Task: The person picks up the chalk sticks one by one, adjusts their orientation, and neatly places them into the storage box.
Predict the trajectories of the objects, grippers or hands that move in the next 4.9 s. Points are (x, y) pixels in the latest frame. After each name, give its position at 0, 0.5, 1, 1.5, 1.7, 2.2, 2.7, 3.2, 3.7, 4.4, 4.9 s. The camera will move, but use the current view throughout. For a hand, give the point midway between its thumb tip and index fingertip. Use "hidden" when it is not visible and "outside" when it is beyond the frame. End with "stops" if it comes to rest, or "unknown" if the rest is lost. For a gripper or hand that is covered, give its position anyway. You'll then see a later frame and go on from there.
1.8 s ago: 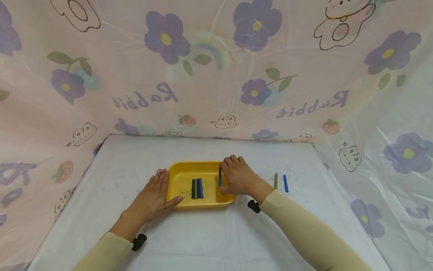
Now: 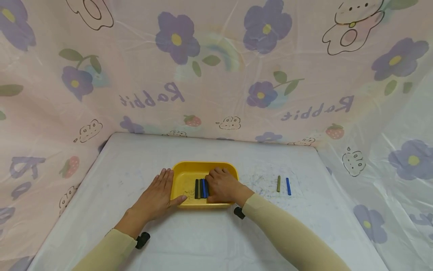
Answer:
olive green chalk stick: (279, 184) (279, 184) (279, 184) (279, 184) (279, 184) (280, 182) (280, 182) (279, 180) (269, 176) (231, 173) (215, 183)
right hand: (208, 191) (208, 191) (233, 179) (285, 180) (285, 183) (283, 184) (284, 184) (282, 182) (273, 179) (234, 175) (216, 187)

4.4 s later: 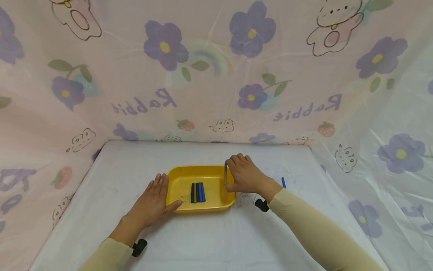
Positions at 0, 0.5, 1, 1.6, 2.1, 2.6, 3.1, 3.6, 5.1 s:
olive green chalk stick: (225, 175) (210, 186) (206, 190) stops
bright blue chalk stick: (284, 184) (284, 184) (284, 184) (284, 184) (284, 184) (284, 184) (284, 184) (284, 184) (219, 179)
right hand: (228, 177) (211, 189) (208, 192) (207, 195) (206, 195) (230, 177) (286, 183) (289, 186) (222, 182)

